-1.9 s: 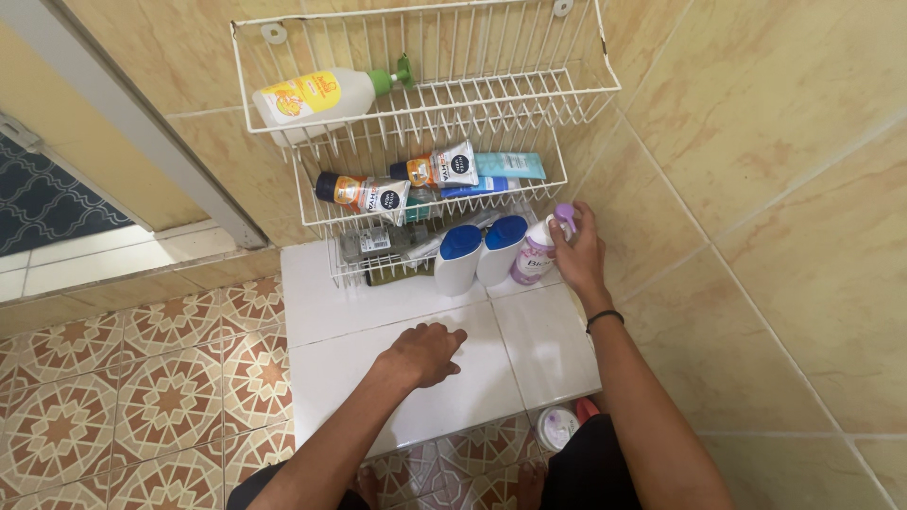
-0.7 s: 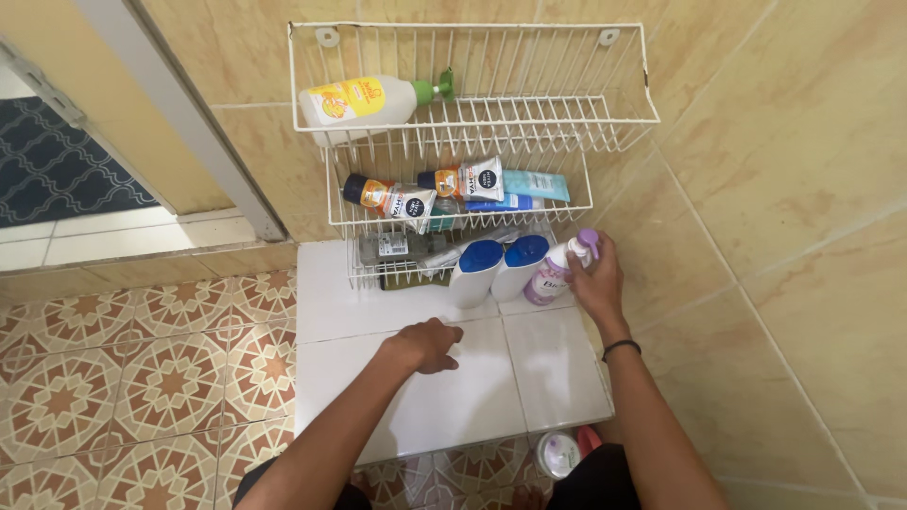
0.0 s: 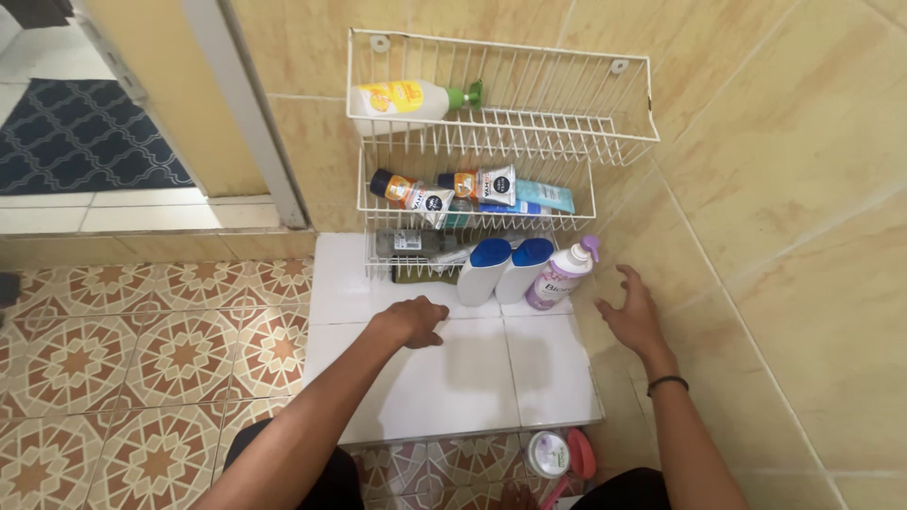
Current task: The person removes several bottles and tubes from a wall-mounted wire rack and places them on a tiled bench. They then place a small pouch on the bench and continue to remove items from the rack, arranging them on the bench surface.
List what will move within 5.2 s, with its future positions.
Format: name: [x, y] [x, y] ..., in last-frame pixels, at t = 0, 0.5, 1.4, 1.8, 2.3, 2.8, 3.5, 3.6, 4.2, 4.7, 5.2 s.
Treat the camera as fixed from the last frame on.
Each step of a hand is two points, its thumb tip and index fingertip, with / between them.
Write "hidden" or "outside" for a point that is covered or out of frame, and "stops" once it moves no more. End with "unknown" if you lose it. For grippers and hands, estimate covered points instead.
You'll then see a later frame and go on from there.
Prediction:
white bottle with yellow label and green pump: [407, 102] [407, 102] [407, 102] [407, 102] [414, 109] [414, 115] [459, 56] [492, 73] [505, 365] [573, 326] [573, 314]
left hand: [439, 345]/[439, 318] [441, 328]/[445, 296] [452, 303]/[458, 286] [425, 217]/[429, 198] [400, 117]/[407, 104] [409, 145]/[400, 92] [460, 98]/[460, 21] [492, 119]/[489, 44] [493, 400]/[505, 336] [439, 402]/[449, 359] [439, 408]/[447, 368]
right hand: [596, 300]/[619, 262] [635, 291]/[657, 258] [574, 330]/[571, 304] [548, 333]/[548, 307] [553, 328]/[554, 302] [554, 325]/[557, 298] [594, 318]/[595, 293] [611, 306]/[613, 285] [534, 358]/[534, 351] [586, 319]/[590, 306] [589, 303]/[587, 288]

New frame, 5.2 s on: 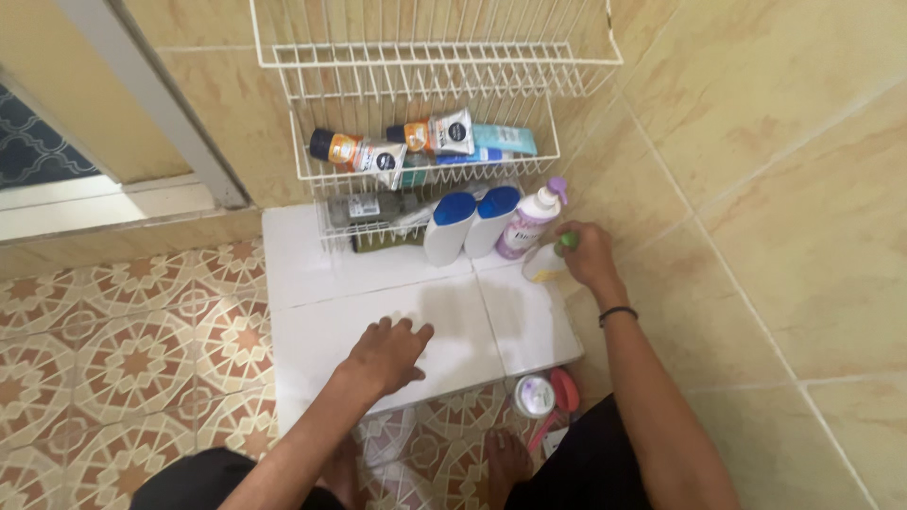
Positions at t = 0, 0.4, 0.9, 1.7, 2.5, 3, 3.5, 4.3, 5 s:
small grey translucent bottle: [368, 207] [368, 207] [368, 207] [368, 207] [371, 201] [372, 211] [377, 210] [362, 242] [436, 364]
left hand: [419, 378]/[422, 335] [420, 376]/[423, 337] [445, 372]/[448, 330] [476, 329]/[501, 292] [351, 221]/[351, 202] [358, 229]/[350, 204] [362, 231]/[349, 208] [325, 267]/[324, 247] [414, 393]/[430, 358]
right hand: [563, 247]/[559, 232] [562, 244]/[561, 227] [567, 226]/[569, 211] [490, 279]/[499, 250] [495, 288]/[502, 266] [476, 308]/[474, 278] [475, 308]/[475, 281] [477, 330]/[474, 303] [447, 379]/[447, 349]

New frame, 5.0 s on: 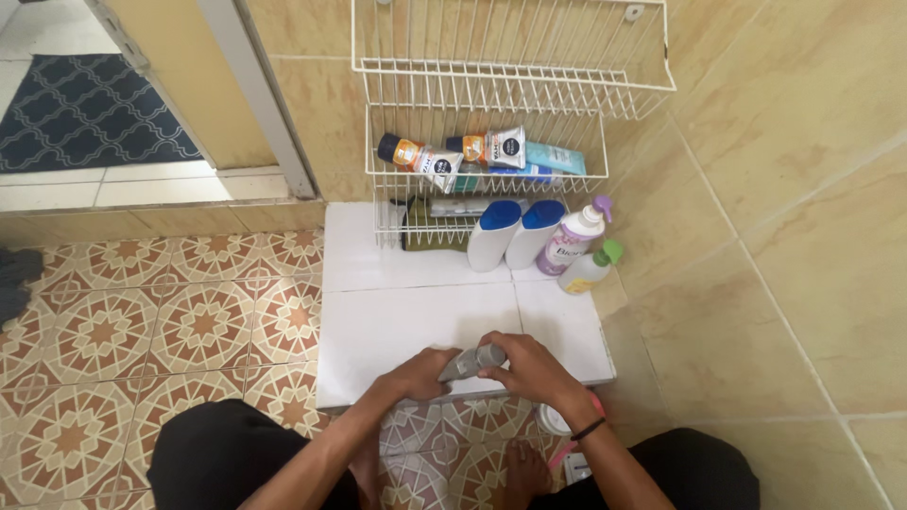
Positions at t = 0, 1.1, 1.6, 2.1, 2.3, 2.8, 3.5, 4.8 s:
small grey translucent bottle: [471, 363] [537, 318] [537, 317] [549, 295] [552, 283] [552, 272] [550, 263] [550, 263]
left hand: [447, 388]/[465, 357] [443, 371]/[464, 344] [423, 376]/[442, 343] [425, 400]/[443, 342] [428, 402]/[444, 342] [431, 402]/[446, 341] [433, 402]/[446, 340] [433, 368]/[444, 339]
right hand: [481, 375]/[484, 347] [540, 319]/[552, 294] [511, 377]/[508, 342] [516, 348]/[523, 305] [514, 339]/[525, 298] [515, 330]/[526, 290] [534, 311]/[557, 290] [488, 348]/[508, 318]

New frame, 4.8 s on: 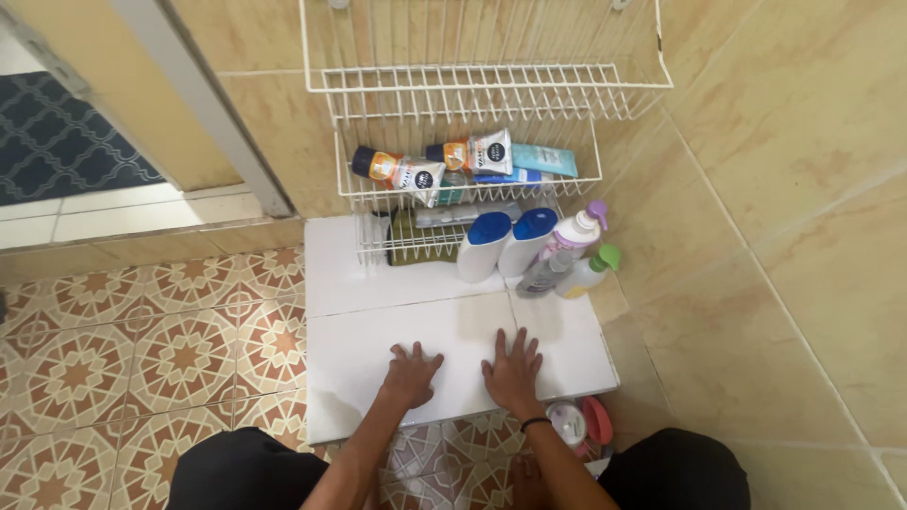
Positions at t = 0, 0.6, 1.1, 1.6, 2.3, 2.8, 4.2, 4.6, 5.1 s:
clear and white toothbrush case: [465, 215] [465, 215] [465, 215] [458, 218] [364, 238] [342, 278] [475, 394] [465, 387] [465, 402]
small round white sticker: hidden hidden hidden hidden hidden hidden [512, 313] [491, 303] [493, 324]
left hand: [427, 388]/[437, 357] [424, 251]/[424, 233] [432, 246]/[422, 239] [419, 243]/[410, 223] [323, 254]/[320, 220] [313, 288]/[296, 249] [471, 437]/[481, 381] [464, 427]/[480, 383] [459, 444]/[482, 415]
right hand: [484, 364]/[503, 330] [489, 357]/[504, 332] [491, 356]/[507, 333] [491, 355]/[507, 333] [489, 355]/[505, 329] [477, 350]/[483, 327] [489, 355]/[520, 296] [470, 371]/[508, 301] [487, 367]/[520, 305]

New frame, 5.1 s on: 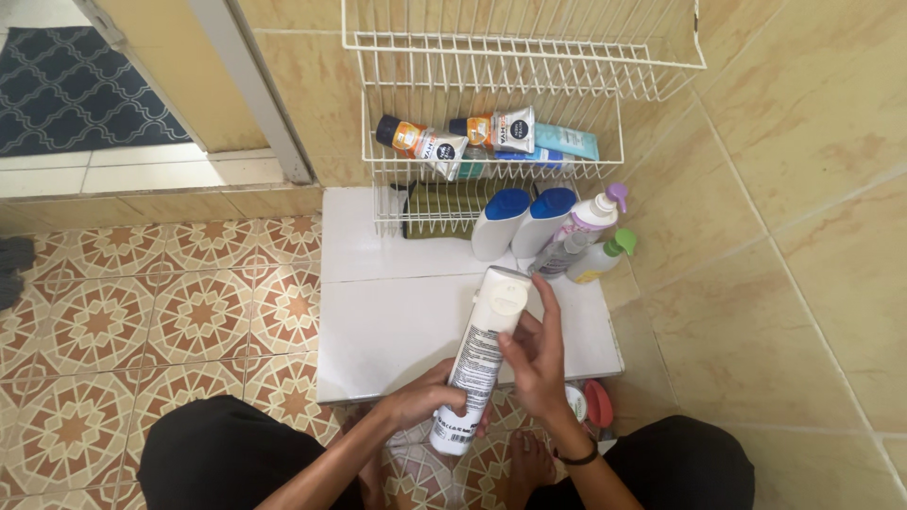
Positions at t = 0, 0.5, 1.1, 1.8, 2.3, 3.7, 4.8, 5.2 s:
clear and white toothbrush case: [480, 360] [487, 373] [485, 349] [483, 345] [492, 349] [500, 346] [466, 324] [475, 328]
small round white sticker: [507, 295] [526, 311] hidden hidden [553, 308] hidden [506, 346] [496, 349]
left hand: [466, 407]/[489, 383] [478, 411]/[489, 392] [487, 386]/[476, 358] [477, 389]/[463, 356] [475, 388]/[468, 340] [501, 386]/[479, 328] [469, 350]/[451, 314] [474, 348]/[456, 312]
right hand: [500, 333]/[536, 277] [524, 323]/[528, 283] [519, 312]/[537, 278] [522, 317]/[531, 288] [552, 304]/[540, 294] [520, 313]/[520, 297] [504, 352]/[502, 339] [518, 307]/[515, 281]

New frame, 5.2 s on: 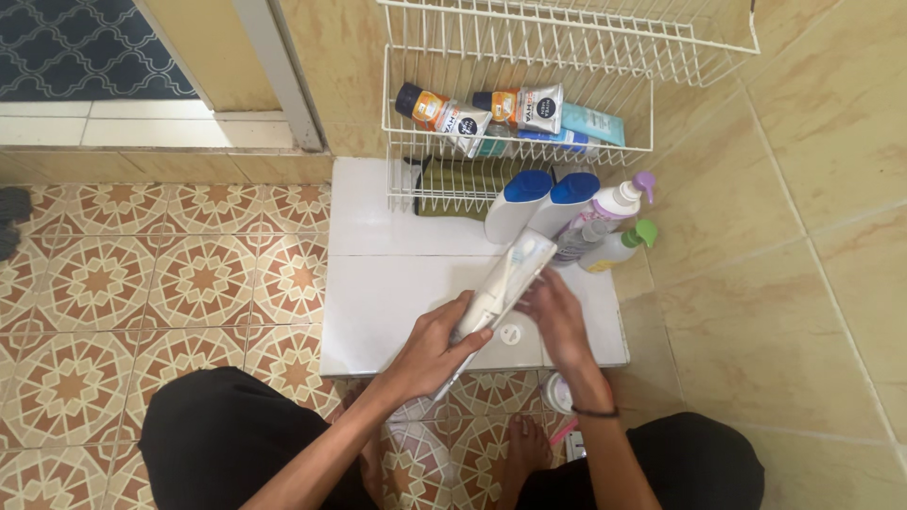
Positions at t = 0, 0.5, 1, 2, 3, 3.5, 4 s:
left hand: [489, 331]/[470, 294] [490, 339]/[473, 298] [477, 353]/[463, 301] [489, 348]/[486, 297] [483, 342]/[501, 309] [494, 367]/[508, 314] [500, 367]/[505, 311]
right hand: [534, 292]/[531, 265] [501, 326]/[525, 265] [482, 335]/[509, 274] [532, 297]/[502, 282] [553, 317]/[507, 275] [553, 321]/[507, 273] [550, 326]/[503, 275]

